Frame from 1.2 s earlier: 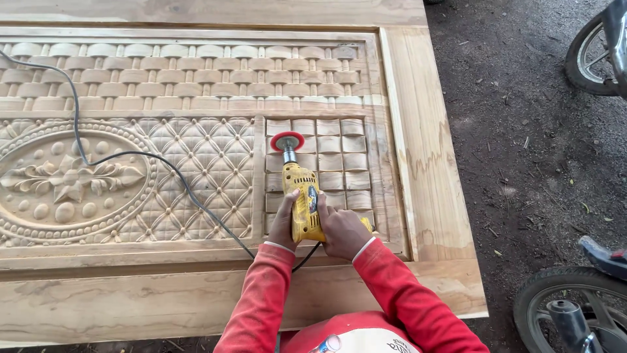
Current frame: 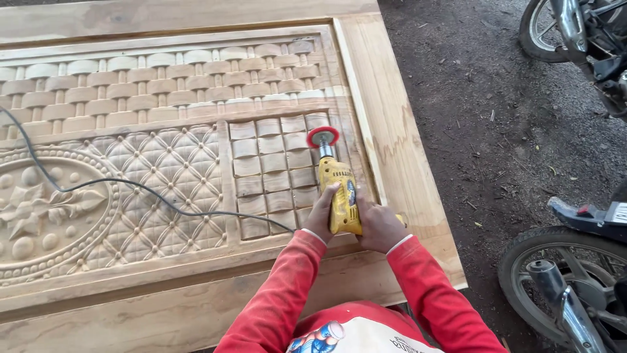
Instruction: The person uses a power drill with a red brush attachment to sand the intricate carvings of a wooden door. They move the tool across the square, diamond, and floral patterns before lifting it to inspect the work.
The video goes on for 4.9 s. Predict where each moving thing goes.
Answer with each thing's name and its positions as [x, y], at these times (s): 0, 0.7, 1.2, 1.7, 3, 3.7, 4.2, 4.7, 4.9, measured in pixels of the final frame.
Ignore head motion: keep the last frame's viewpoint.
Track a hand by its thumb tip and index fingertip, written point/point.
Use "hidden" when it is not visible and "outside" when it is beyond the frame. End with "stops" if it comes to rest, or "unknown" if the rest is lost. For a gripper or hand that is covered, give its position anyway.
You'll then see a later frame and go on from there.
yellow power drill with red brush: [337, 186] [263, 216] [358, 212] [283, 250] [242, 285] [182, 230] [155, 153] [40, 176] outside
gray power cord: [157, 196] [157, 196] [157, 196] [157, 196] [157, 196] outside outside outside outside
left hand: [336, 185]/[344, 182] [254, 216]/[272, 209] [358, 211]/[368, 211] [278, 249]/[287, 238] outside outside outside outside outside
right hand: [359, 228]/[360, 187] [301, 255]/[286, 215] [379, 260]/[382, 214] [321, 284]/[304, 239] [270, 331]/[260, 307] [199, 274]/[202, 234] [177, 188]/[176, 151] [90, 198]/[59, 167] [56, 213]/[15, 187]

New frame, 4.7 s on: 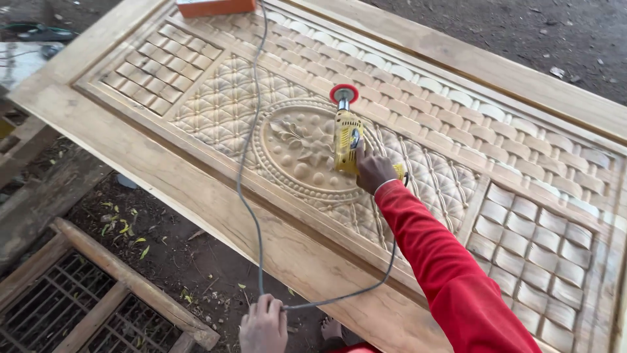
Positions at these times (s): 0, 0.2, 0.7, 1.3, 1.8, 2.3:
yellow power drill with red brush: [348, 137] [314, 136] [266, 159] [448, 234] outside [510, 335]
gray power cord: [261, 279] [270, 289] [94, 296] [252, 279] [315, 320] [473, 348]
left hand: [284, 311]/[278, 306] [297, 322]/[292, 315] [144, 318]/[139, 309] [268, 303]/[267, 299] [375, 320]/[371, 305] [486, 308]/[507, 312]
right hand: [361, 171]/[363, 138] [333, 166]/[329, 134] [291, 183]/[282, 154] [448, 278]/[469, 247] outside outside

